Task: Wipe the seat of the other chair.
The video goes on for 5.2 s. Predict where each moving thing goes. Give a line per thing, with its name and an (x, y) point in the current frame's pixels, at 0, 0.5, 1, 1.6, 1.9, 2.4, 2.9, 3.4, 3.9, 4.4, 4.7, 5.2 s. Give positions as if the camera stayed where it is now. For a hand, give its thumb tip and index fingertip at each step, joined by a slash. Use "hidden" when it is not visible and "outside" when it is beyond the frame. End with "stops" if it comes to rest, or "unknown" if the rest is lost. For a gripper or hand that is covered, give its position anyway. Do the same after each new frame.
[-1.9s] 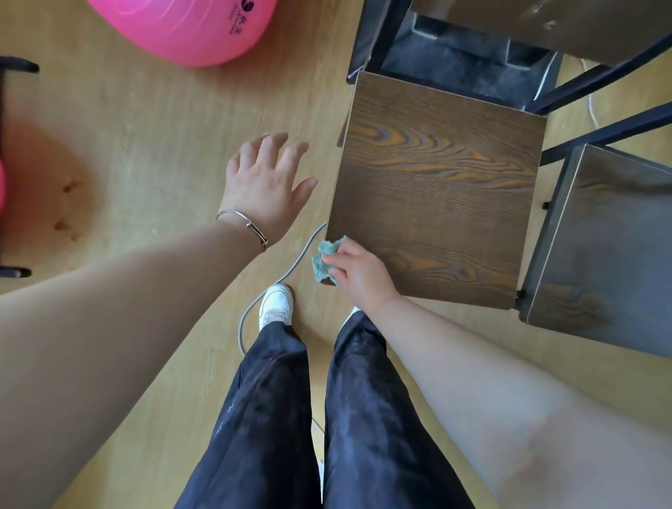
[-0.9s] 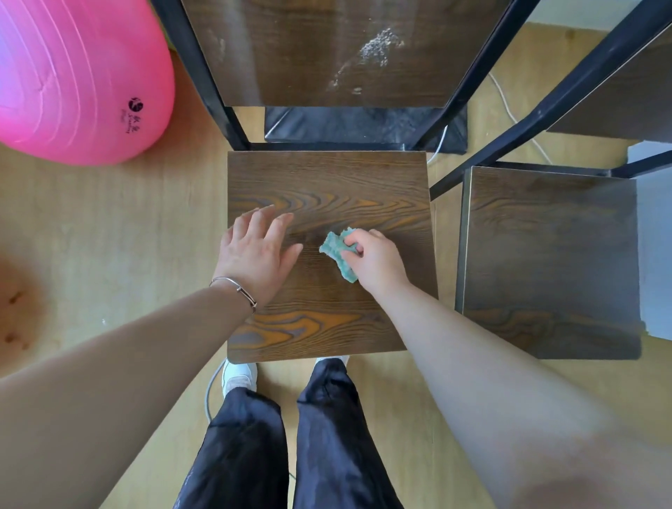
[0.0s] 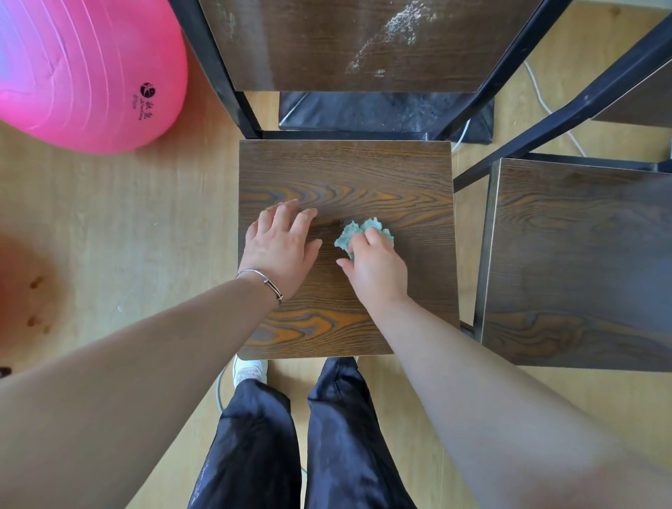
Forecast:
small teal striped cleaning cloth: (363, 235) (366, 245) (391, 253) (378, 245) (370, 268) (372, 291) (367, 260) (337, 262) (333, 238) (403, 168) (345, 239) (277, 350)
left hand: (316, 238)/(308, 208) (323, 248)/(316, 216) (365, 243)/(353, 249) (336, 237)/(321, 228) (321, 273)/(331, 257) (322, 293)/(326, 289) (314, 244)/(313, 239) (269, 262)/(262, 236) (271, 251)/(261, 228) (274, 219)/(268, 197) (261, 239)/(258, 217) (238, 296)/(240, 266)
right hand: (339, 257)/(355, 245) (390, 247)/(389, 246) (427, 271)/(432, 265) (422, 263)/(421, 242) (423, 268)/(418, 262) (425, 289)/(419, 281) (405, 234)/(411, 231) (344, 255)/(342, 240) (336, 241)/(346, 249) (401, 165)/(409, 165) (339, 248)/(346, 251) (270, 353)/(290, 370)

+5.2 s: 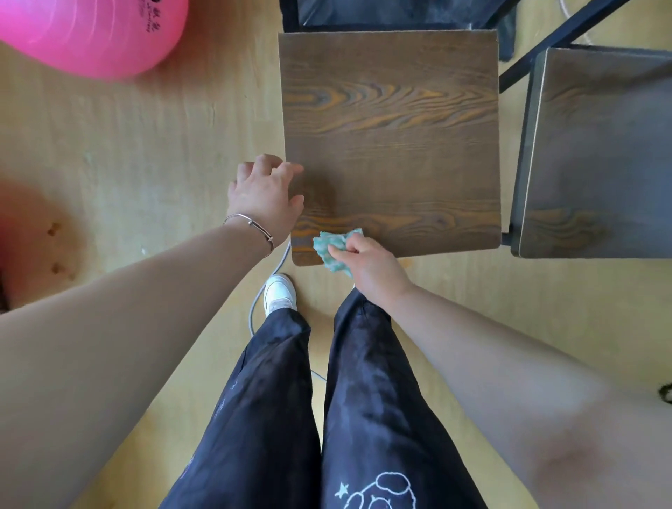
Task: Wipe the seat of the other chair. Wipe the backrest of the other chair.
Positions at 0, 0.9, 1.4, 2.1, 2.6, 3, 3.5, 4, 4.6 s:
small teal striped cleaning cloth: (336, 249) (394, 52) (333, 63) (298, 253) (328, 145) outside outside outside outside
left hand: (299, 193)/(296, 166) (286, 92)/(276, 55) (249, 113)/(236, 78) (239, 196)/(230, 159) (228, 113)/(215, 61) outside outside outside outside
right hand: (329, 253)/(350, 267) (404, 47)/(406, 38) (332, 61)/(336, 53) (306, 263)/(308, 260) (323, 150)/(329, 141) outside outside outside outside

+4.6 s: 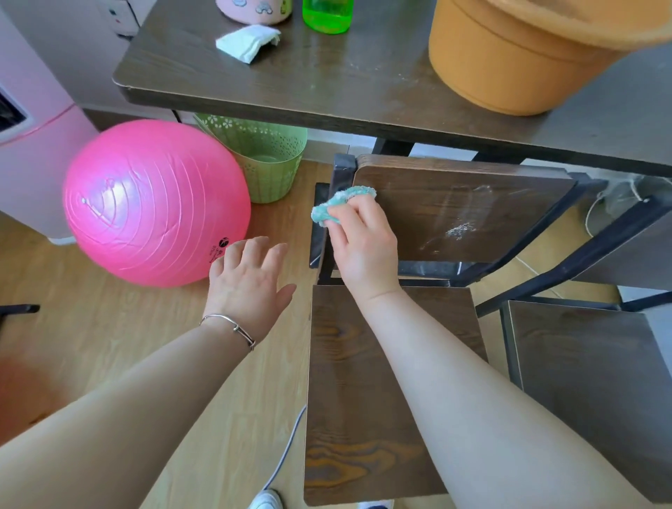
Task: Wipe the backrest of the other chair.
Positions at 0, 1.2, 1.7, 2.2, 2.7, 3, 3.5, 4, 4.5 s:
small teal striped cleaning cloth: (340, 204) (332, 264) (387, 156) (365, 253) (397, 205) (423, 176) (388, 254) (444, 180) (422, 228)
left hand: (292, 283)/(281, 243) (280, 300)/(264, 266) (298, 291)/(282, 253) (303, 308)/(286, 276) (316, 303)/(302, 270) (331, 289)/(316, 254) (337, 303)/(320, 269) (365, 296)/(346, 257) (371, 300)/(351, 266)
right hand: (336, 218)/(337, 215) (328, 278)/(331, 275) (381, 170)/(385, 162) (361, 266)/(363, 265) (393, 215)/(398, 210) (418, 189)/(425, 181) (386, 270)/(389, 266) (439, 195)/(445, 188) (422, 239)/(422, 238)

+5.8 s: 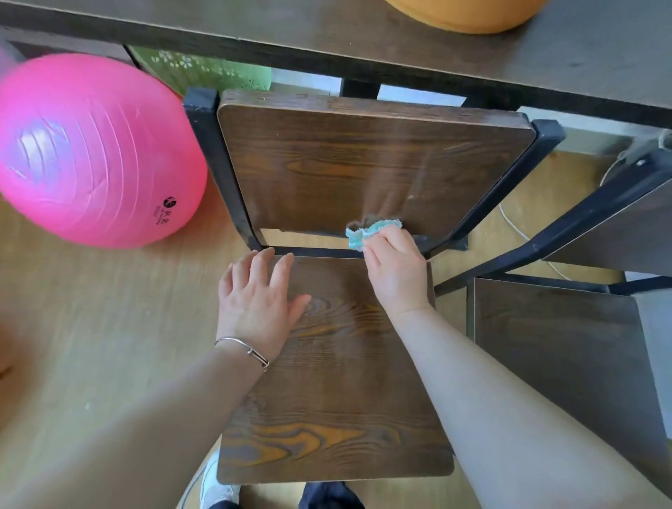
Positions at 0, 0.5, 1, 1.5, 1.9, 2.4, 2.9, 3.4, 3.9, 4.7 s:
small teal striped cleaning cloth: (371, 232) (442, 121) (405, 219) (471, 166) (499, 144) (432, 229) (514, 153) (452, 236) (539, 145) (425, 263)
left hand: (305, 296)/(284, 259) (315, 293)/(293, 251) (322, 295)/(300, 255) (339, 285)/(317, 244) (366, 278)/(346, 235) (353, 291)/(333, 253) (366, 300)/(346, 255) (351, 303)/(333, 263) (358, 308)/(338, 261) (337, 308)/(321, 275)
right hand: (369, 249)/(373, 247) (436, 136)/(444, 133) (404, 236)/(409, 231) (472, 180)/(470, 180) (495, 157)/(498, 152) (429, 245)/(431, 242) (503, 169)/(514, 163) (447, 246)/(448, 247) (534, 155)/(539, 152) (423, 266)/(425, 267)

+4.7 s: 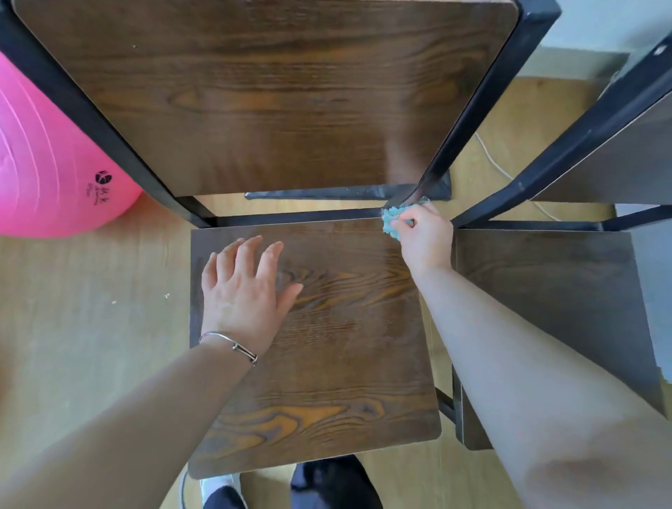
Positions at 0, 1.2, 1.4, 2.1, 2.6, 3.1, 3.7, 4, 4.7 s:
small teal striped cleaning cloth: (399, 218) (305, 407) (279, 438) (292, 426) outside outside outside outside outside
left hand: (295, 282)/(273, 244) (206, 371)/(186, 318) (197, 390)/(175, 337) (214, 409)/(192, 355) (317, 128)/(253, 2) (215, 114)/outside outside outside outside
right hand: (396, 221)/(399, 222) (309, 413)/(306, 419) (284, 445)/(280, 455) (284, 436)/(287, 431) outside outside outside outside outside

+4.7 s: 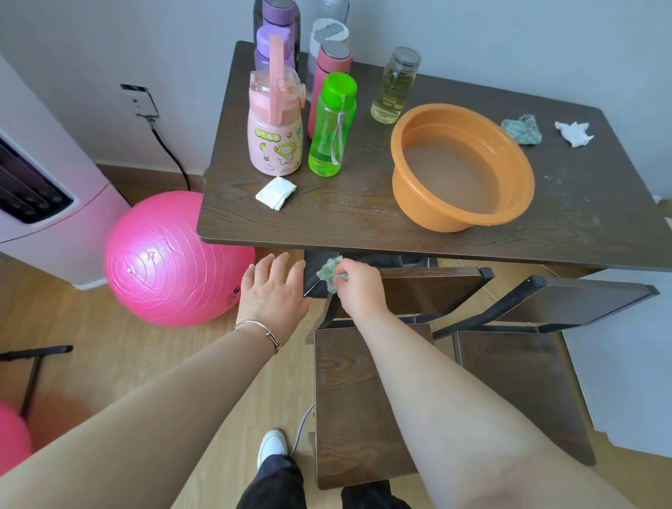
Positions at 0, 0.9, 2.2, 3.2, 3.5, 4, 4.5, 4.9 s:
small teal striped cleaning cloth: (332, 273) (481, 273) (426, 273) (371, 322) (408, 361) (400, 370) (399, 359) (399, 358)
left hand: (308, 294)/(299, 258) (437, 307)/(425, 273) (347, 314)/(339, 278) (343, 356)/(329, 325) (370, 378)/(356, 352) (380, 382)/(366, 359) stops
right hand: (338, 275)/(338, 269) (487, 273)/(487, 269) (428, 271)/(431, 265) (373, 322)/(372, 317) (408, 361)/(407, 353) (397, 375)/(405, 358) (401, 356)/(405, 346) (401, 365)/(401, 348)

